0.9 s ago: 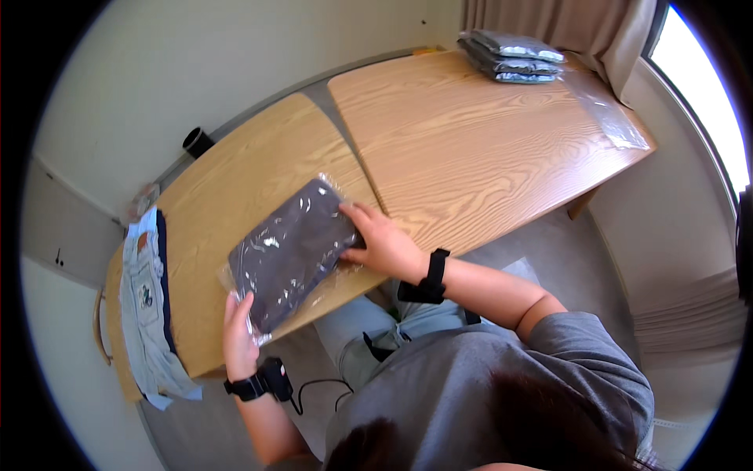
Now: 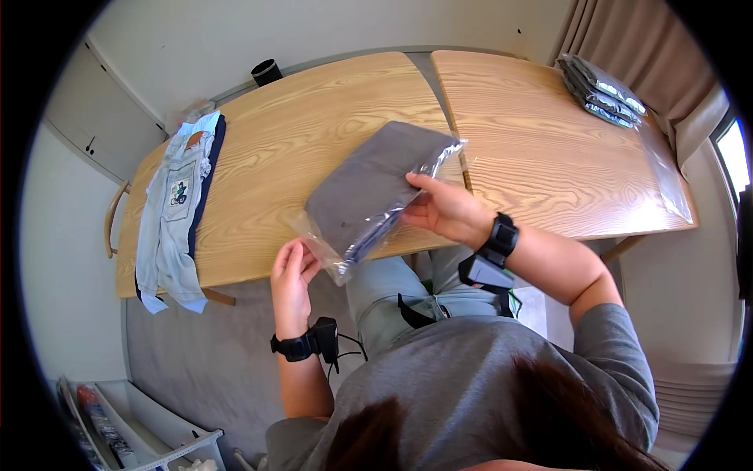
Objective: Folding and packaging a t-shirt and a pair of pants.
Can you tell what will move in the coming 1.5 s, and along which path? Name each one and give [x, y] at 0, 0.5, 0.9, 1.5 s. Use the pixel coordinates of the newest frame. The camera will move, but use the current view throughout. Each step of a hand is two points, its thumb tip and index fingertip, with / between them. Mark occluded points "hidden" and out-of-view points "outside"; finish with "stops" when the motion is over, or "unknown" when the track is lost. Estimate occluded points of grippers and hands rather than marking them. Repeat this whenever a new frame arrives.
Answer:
folded gray t-shirt in a clear plastic bag: [374, 198] [548, 88] [619, 62] [611, 84]
left hand: [296, 244]/[305, 238] [344, 218]/[337, 206] [346, 229]/[329, 215] [333, 242]/[318, 227]
right hand: [411, 174]/[400, 181] [583, 85]/[574, 90] [639, 74]/[635, 73] [636, 94]/[628, 104]

